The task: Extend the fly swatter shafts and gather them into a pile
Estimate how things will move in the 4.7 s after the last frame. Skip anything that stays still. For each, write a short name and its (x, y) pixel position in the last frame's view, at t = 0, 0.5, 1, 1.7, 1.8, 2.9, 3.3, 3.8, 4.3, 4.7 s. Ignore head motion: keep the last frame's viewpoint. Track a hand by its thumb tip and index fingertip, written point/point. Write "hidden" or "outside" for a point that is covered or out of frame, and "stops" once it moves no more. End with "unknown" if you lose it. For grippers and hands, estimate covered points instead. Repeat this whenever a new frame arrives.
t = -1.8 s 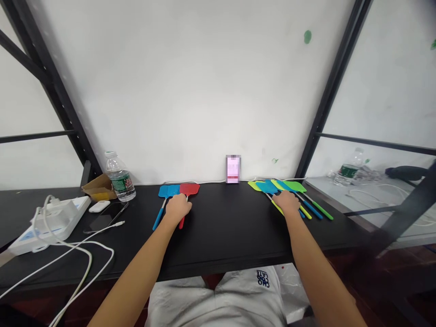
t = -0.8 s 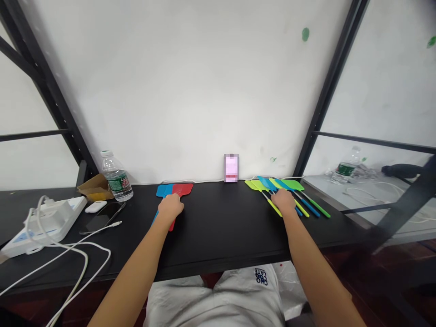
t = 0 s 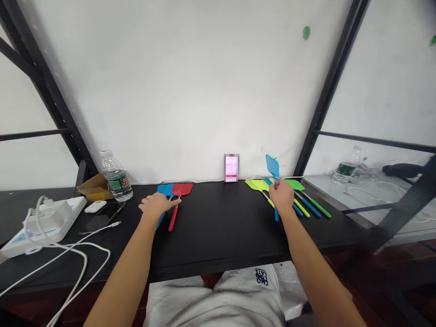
blue fly swatter head: (272, 165) (263, 165) (255, 165) (218, 175) (214, 177) (240, 178) (234, 182) (237, 184) (234, 186) (233, 187)
blue fly swatter handle: (277, 214) (272, 215) (269, 216) (240, 223) (235, 224) (201, 207) (201, 207) (204, 211) (201, 211) (191, 222)
telescopic metal shaft: (275, 184) (267, 187) (262, 187) (228, 197) (224, 199) (219, 196) (216, 196) (220, 197) (214, 200) (208, 198)
left hand: (180, 199)/(156, 198) (177, 199)/(160, 194) (173, 200)/(164, 195) (177, 197)/(167, 194) (177, 197)/(167, 193) (216, 204)/(218, 206) (215, 200)/(215, 204) (220, 201)/(218, 208) (216, 199)/(212, 207) (214, 197)/(211, 204)
right hand: (274, 185)/(274, 187) (267, 185)/(267, 186) (261, 186)/(261, 187) (225, 192)/(227, 198) (220, 193)/(223, 199) (226, 187)/(226, 193) (229, 186)/(232, 193) (222, 188)/(225, 198) unknown

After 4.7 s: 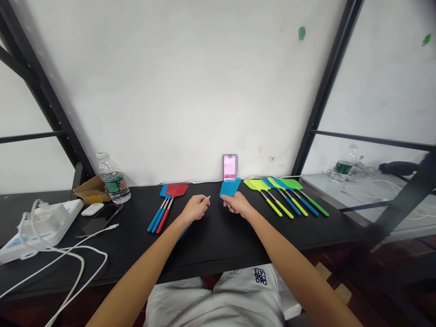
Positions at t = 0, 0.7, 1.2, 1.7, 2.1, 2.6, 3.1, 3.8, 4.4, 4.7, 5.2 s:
blue fly swatter handle: (189, 223) (190, 226) (194, 221) (211, 210) (220, 217) (220, 217) (218, 219) (203, 201) stops
telescopic metal shaft: (206, 199) (213, 206) (218, 201) (226, 194) (237, 195) (237, 196) (237, 195) (237, 206) (240, 204) (244, 210) (245, 210)
left hand: (212, 198)/(209, 204) (219, 208)/(216, 212) (218, 208)/(213, 212) (221, 205)/(221, 209) (233, 205)/(235, 211) (234, 205)/(233, 215) (235, 199)/(226, 214) (211, 195)/(208, 203) (206, 202)/(203, 202) stops
right hand: (222, 196)/(227, 203) (220, 194)/(225, 203) (221, 192)/(227, 201) (230, 182)/(225, 193) (245, 182)/(240, 192) (246, 180)/(241, 192) (252, 174)/(245, 187) (230, 191)/(231, 192) (235, 196)/(236, 197) (235, 197)/(238, 197) (237, 207)/(244, 203)

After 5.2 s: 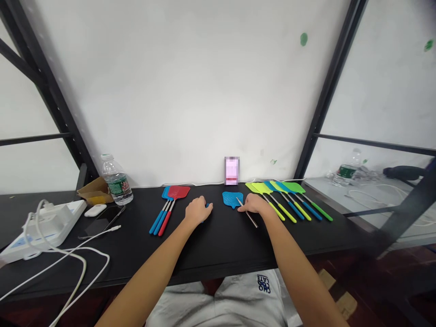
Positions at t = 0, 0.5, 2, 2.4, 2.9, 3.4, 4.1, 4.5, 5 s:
blue fly swatter handle: (206, 206) (206, 206) (215, 209) (217, 207) (213, 213) (211, 216) (211, 217) (210, 217) (206, 212)
telescopic metal shaft: (247, 213) (246, 212) (239, 188) (234, 181) (219, 187) (216, 193) (215, 195) (213, 195) (206, 185)
left hand: (211, 204)/(205, 206) (211, 203)/(205, 206) (222, 205)/(221, 208) (224, 200)/(222, 211) (221, 201)/(220, 210) (220, 203)/(221, 209) (221, 204)/(222, 208) (221, 202)/(223, 201) (213, 195)/(213, 198)
right hand: (239, 211)/(246, 207) (238, 209)/(244, 207) (241, 184)/(240, 188) (238, 175)/(230, 179) (222, 168)/(219, 178) (215, 182)/(212, 193) (215, 184)/(212, 194) (214, 185)/(210, 194) (225, 196)/(241, 192)

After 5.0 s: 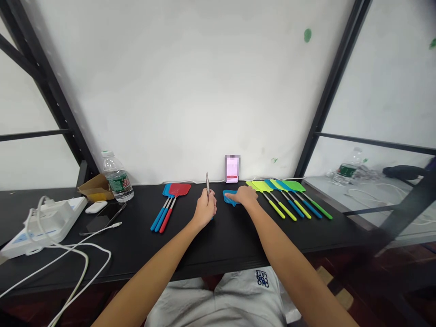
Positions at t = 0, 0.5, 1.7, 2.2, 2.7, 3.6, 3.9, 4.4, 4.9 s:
blue fly swatter head: (232, 197) hidden (237, 173) (234, 175) (234, 175) (242, 169) (243, 169) (251, 171) (257, 171)
blue fly swatter handle: (208, 209) (209, 218) (209, 217) (208, 219) (208, 217) (210, 210) stops
telescopic metal shaft: (208, 183) (216, 189) (224, 190) (222, 192) (222, 192) (225, 189) (226, 189) (230, 189) (233, 190)
left hand: (215, 192)/(215, 195) (219, 193)/(217, 198) (223, 198)/(223, 202) (222, 198)/(222, 204) (222, 198)/(221, 204) (223, 196)/(220, 205) (224, 194)/(221, 203) (225, 198)/(221, 205) (226, 199)/(221, 208)

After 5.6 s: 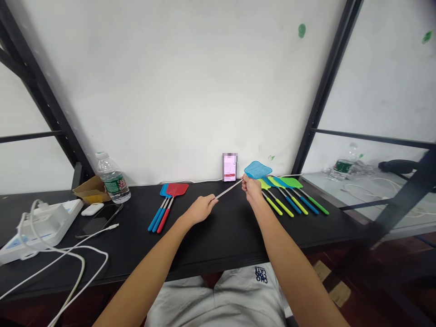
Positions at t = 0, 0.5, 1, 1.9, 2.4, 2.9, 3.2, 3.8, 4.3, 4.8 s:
blue fly swatter head: (258, 170) (264, 175) (253, 182) (251, 188) (248, 188) (240, 189) (236, 189) (235, 189) (235, 191) (196, 172)
blue fly swatter handle: (202, 208) (203, 201) (193, 199) (192, 204) (194, 205) (195, 206) (199, 208) (198, 207) (196, 208) (180, 204)
telescopic metal shaft: (229, 189) (232, 188) (223, 189) (221, 195) (220, 196) (217, 198) (217, 198) (216, 199) (217, 198) (189, 186)
left hand: (218, 200)/(214, 207) (211, 200)/(207, 204) (198, 199)/(193, 202) (197, 204)/(193, 207) (199, 205)/(195, 207) (202, 205)/(197, 209) (206, 205)/(202, 208) (207, 206)/(202, 209) (210, 203)/(205, 206) (187, 193)/(183, 199)
right hand: (242, 173)/(244, 178) (261, 174)/(260, 180) (260, 181)/(261, 180) (256, 178)/(257, 187) (255, 178)/(256, 187) (247, 179)/(249, 188) (244, 179)/(245, 188) (242, 180)/(244, 188) (242, 182)/(244, 187) (259, 192)/(263, 189)

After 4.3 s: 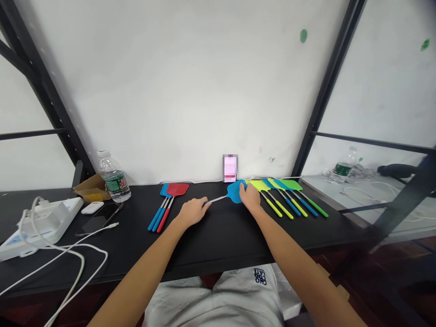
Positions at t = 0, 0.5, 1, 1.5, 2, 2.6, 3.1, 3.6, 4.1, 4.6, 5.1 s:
blue fly swatter head: (236, 192) (197, 172) (191, 188) (188, 188) (183, 188) stops
blue fly swatter handle: (197, 208) (181, 204) (181, 215) (177, 215) (172, 216) (170, 220) stops
telescopic metal shaft: (218, 199) (190, 187) (187, 199) (183, 198) (178, 197) (177, 203) stops
yellow-green fly swatter head: (255, 184) (253, 184) (249, 186) (248, 188) (249, 185) (246, 179) (236, 181) (232, 191) (231, 199) (237, 199) (239, 200)
yellow-green fly swatter handle with shaft: (272, 205) (270, 202) (263, 206) (255, 214) (253, 213) (218, 202) (209, 204) (200, 210) (195, 220) stops
left hand: (211, 203)/(205, 206) (188, 193)/(184, 199) (186, 207)/(183, 208) (181, 209)/(179, 207) (176, 208)/(174, 205) (220, 201)/(213, 203) (218, 201)/(216, 205) (215, 205)/(215, 207) (222, 208)/(220, 212) (222, 206)/(218, 213) (219, 203)/(216, 211)
right hand: (242, 183)/(244, 188) (259, 193)/(264, 191) (257, 198)/(259, 194) (251, 198)/(253, 198) (249, 195)/(252, 197) (231, 188)/(233, 192) (233, 184)/(233, 184) (239, 184)/(240, 190) (236, 186)/(238, 192) (241, 186)/(244, 192) (244, 192)/(247, 190)

